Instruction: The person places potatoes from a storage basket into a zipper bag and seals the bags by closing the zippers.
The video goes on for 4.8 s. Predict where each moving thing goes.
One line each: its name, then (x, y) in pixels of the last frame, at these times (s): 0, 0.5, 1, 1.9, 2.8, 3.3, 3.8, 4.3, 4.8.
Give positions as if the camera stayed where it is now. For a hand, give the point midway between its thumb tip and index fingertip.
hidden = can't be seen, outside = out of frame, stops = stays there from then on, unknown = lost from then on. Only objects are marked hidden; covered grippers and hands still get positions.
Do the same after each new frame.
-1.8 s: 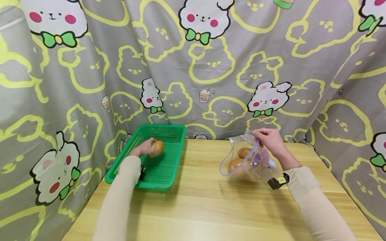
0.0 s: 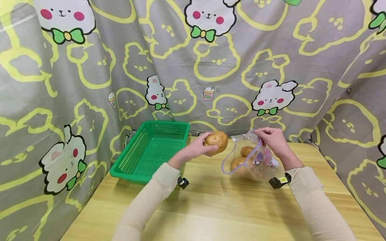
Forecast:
brown potato: (216, 142) (234, 151) (243, 151) (247, 148) (247, 151) (234, 144) (230, 141) (224, 138) (218, 140)
clear zipper bag of potatoes: (250, 157) (253, 158) (253, 158) (251, 157) (248, 159) (237, 153) (231, 150) stops
left hand: (218, 141) (235, 150) (241, 151) (236, 144) (231, 140) (219, 132) (214, 129) (204, 126) (200, 127)
right hand: (256, 134) (258, 133) (258, 133) (258, 132) (256, 136) (255, 150) (245, 164) (258, 154) (265, 144)

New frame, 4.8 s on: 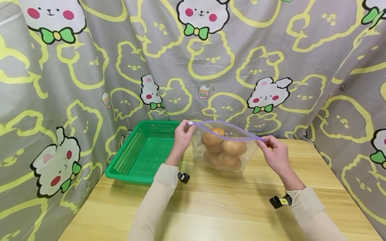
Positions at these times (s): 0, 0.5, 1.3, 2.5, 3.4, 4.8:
brown potato: (213, 139) (212, 141) (207, 160) (211, 164) (216, 167) (217, 169)
clear zipper bag of potatoes: (224, 149) (225, 150) (229, 152) (232, 155) (235, 160) (234, 161)
left hand: (194, 126) (193, 127) (196, 129) (202, 129) (212, 131) (211, 133)
right hand: (260, 142) (265, 132) (269, 129) (251, 131) (217, 131) (215, 135)

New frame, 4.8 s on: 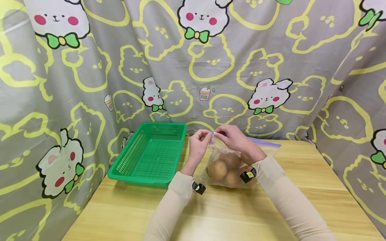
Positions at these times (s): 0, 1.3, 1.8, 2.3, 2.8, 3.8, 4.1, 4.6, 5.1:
clear zipper bag of potatoes: (234, 161) (230, 161) (230, 160) (229, 159) (229, 159) (233, 161) (234, 162) (233, 154) (232, 154)
left hand: (212, 134) (207, 135) (205, 134) (202, 134) (201, 134) (201, 137) (201, 136) (204, 127) (213, 148)
right hand: (215, 136) (221, 138) (233, 138) (243, 138) (253, 138) (274, 142) (275, 142) (266, 130) (265, 128)

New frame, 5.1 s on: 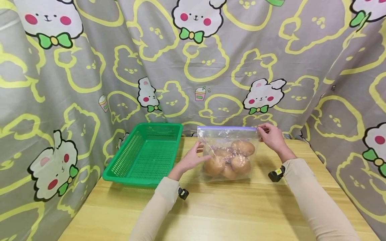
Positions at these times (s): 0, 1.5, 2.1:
brown potato: (214, 165) (210, 152) (209, 149)
right hand: (259, 128) (242, 147) (239, 147)

